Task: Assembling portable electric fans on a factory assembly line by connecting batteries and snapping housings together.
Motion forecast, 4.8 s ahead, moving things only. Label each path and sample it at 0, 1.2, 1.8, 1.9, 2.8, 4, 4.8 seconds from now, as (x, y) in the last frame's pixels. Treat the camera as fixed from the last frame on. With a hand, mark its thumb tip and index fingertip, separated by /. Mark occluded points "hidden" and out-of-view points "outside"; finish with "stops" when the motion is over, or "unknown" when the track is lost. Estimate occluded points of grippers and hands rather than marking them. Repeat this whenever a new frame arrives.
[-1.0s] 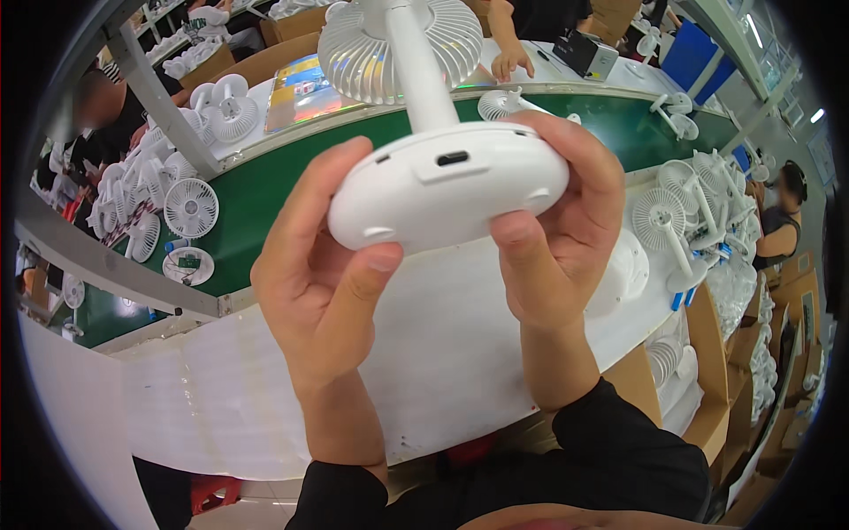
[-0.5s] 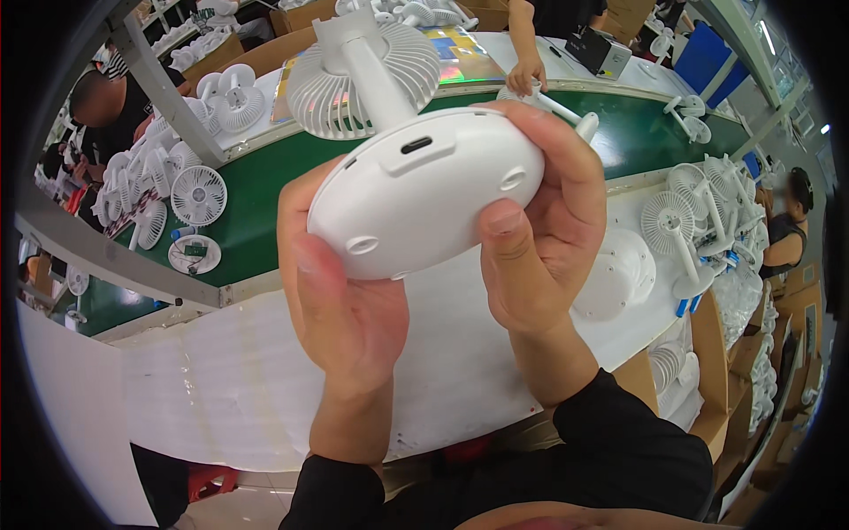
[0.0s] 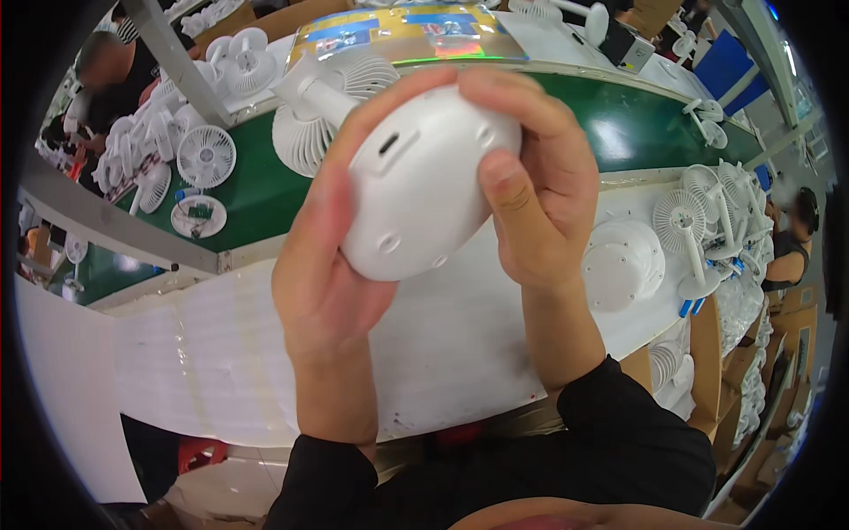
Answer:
white portable desk fan: (385, 148) (419, 165) (410, 186) (397, 176) (416, 261) (376, 273) (396, 276)
left hand: (264, 167)/(392, 59) (387, 195)/(421, 138) (387, 247)/(384, 181) (379, 243)/(375, 181) (194, 298)/(299, 242) (131, 266)/(229, 221) (174, 286)/(303, 277)
right hand: (464, 183)/(468, 78) (418, 254)/(430, 141) (426, 256)/(432, 191) (423, 259)/(432, 195) (389, 297)/(337, 204) (381, 354)/(300, 210) (383, 355)/(312, 206)

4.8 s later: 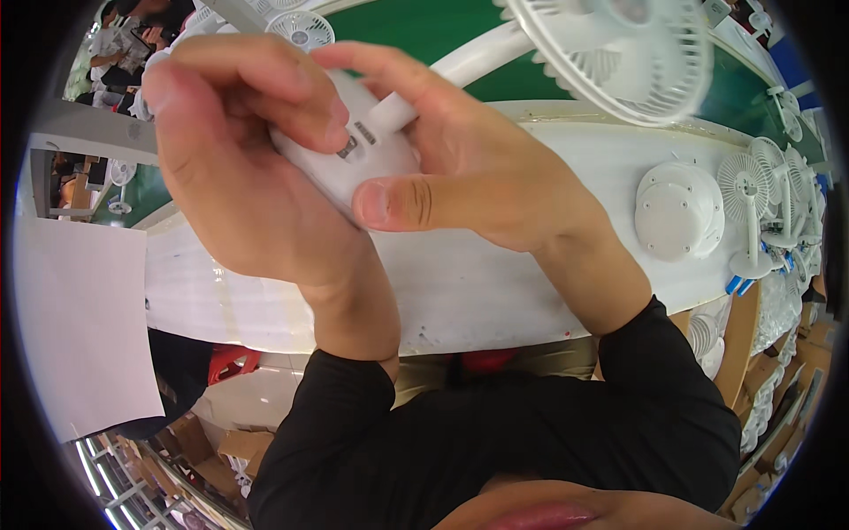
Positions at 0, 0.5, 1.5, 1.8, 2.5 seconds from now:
white portable desk fan: (391, 115) (320, 131) (367, 25) (330, 84) outside
left hand: (150, 106)/(271, 92) (126, 127)/(226, 112) (112, 190)/(235, 134) (81, 166)/(160, 88) outside

